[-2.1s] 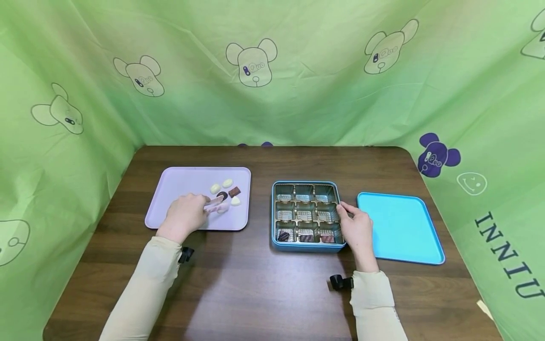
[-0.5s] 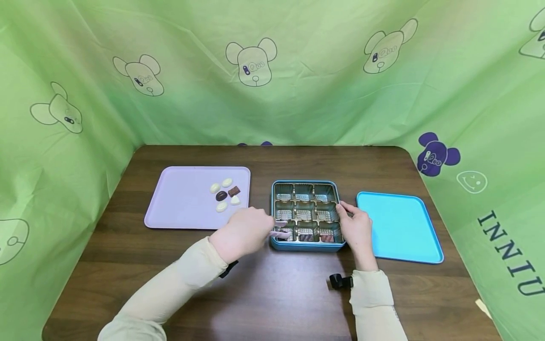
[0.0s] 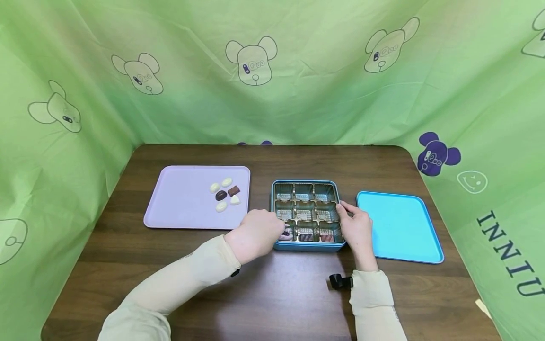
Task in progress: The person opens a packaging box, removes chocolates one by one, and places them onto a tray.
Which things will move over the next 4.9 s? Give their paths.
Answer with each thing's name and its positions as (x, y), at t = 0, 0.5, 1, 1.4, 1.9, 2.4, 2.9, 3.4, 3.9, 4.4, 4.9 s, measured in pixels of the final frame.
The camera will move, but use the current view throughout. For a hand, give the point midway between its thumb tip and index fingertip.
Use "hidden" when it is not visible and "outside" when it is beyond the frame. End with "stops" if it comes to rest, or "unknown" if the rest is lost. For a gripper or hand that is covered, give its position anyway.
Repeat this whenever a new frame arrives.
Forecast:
left hand: (285, 235) (291, 235) (295, 239) (296, 238) (296, 237) (296, 237) (295, 236) (294, 234) (290, 233) (286, 231) (281, 232)

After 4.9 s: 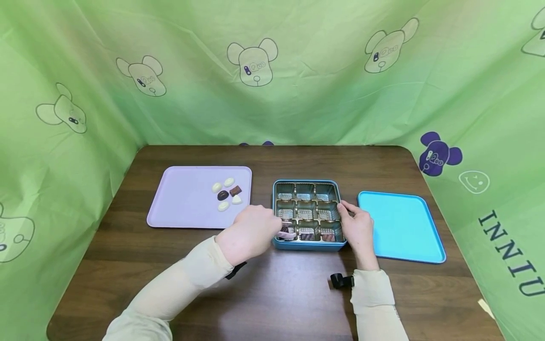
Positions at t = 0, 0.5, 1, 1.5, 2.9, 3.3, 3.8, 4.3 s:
pale pink tongs: (284, 232) (270, 220) (234, 208) (198, 202) (201, 201) (197, 192) (232, 187) (286, 211)
dark square chocolate: (286, 230) (276, 219) (242, 206) (208, 203) stops
left hand: (282, 232) (268, 225) (239, 216) (209, 206) (211, 204) (210, 195) (243, 193) (292, 212)

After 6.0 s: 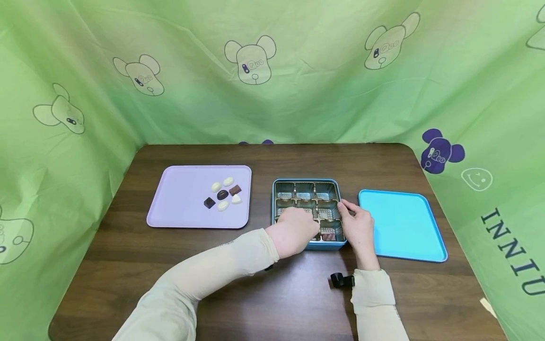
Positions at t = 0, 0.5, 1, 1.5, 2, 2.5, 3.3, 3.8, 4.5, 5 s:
pale pink tongs: hidden hidden hidden hidden (310, 229) (297, 213) (263, 197) (230, 196) (199, 194) (191, 190)
dark ridged rectangular chocolate: hidden hidden hidden hidden (310, 226) (303, 211) (270, 195) (239, 192) (208, 188) (201, 187)
left hand: (320, 235) (318, 236) (318, 237) (317, 237) (312, 230) (293, 216) (262, 203) (235, 203) (207, 197) (200, 193)

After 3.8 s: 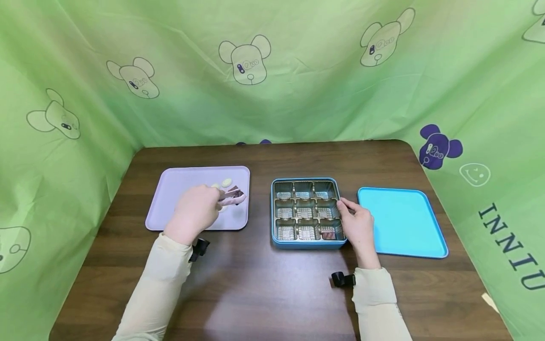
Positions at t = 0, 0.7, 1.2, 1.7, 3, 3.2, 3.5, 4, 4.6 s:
pale pink tongs: (228, 198) (198, 196) (189, 193) (194, 196) (222, 191) (250, 197) (278, 210) (296, 216) (317, 224)
dark ridged rectangular chocolate: (237, 194) (206, 191) (199, 189) (201, 192) stops
left hand: (233, 205) (206, 200) (198, 196) (200, 199) (233, 195) (259, 201) (285, 212) (304, 215) (317, 227)

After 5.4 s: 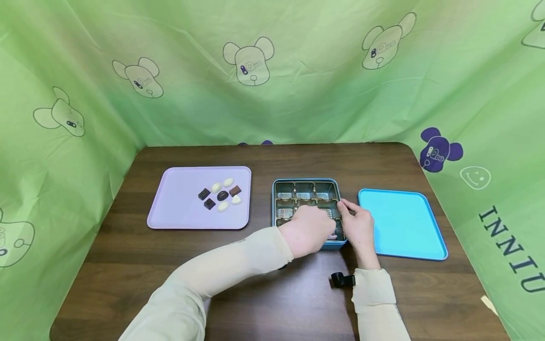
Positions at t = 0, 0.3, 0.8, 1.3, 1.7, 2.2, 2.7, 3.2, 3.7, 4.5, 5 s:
pale pink tongs: (332, 235) hidden hidden hidden hidden (337, 234) (333, 229) (329, 223) (317, 216) (302, 210) (296, 208)
brown rectangular chocolate: hidden hidden hidden hidden hidden hidden (334, 227) (331, 221) (321, 215) (308, 209) (303, 207)
left hand: (339, 235) (344, 239) (346, 236) (347, 237) (346, 239) (346, 235) (336, 231) (328, 225) (314, 219) (298, 216) (292, 215)

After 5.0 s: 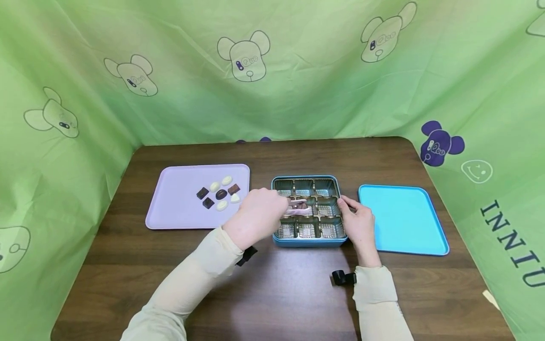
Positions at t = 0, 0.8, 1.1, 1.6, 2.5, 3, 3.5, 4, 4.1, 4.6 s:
pale pink tongs: (295, 207) (279, 207) (268, 202) (252, 198) (214, 198) (192, 204) (184, 203) (186, 205) (183, 202) (195, 174)
brown rectangular chocolate: (302, 206) (288, 204) (279, 200) (263, 194) (225, 194) (202, 199) (192, 202) stops
left hand: (291, 214) (282, 211) (272, 208) (259, 204) (221, 204) (202, 206) (193, 206) (194, 206) (193, 203) (207, 179)

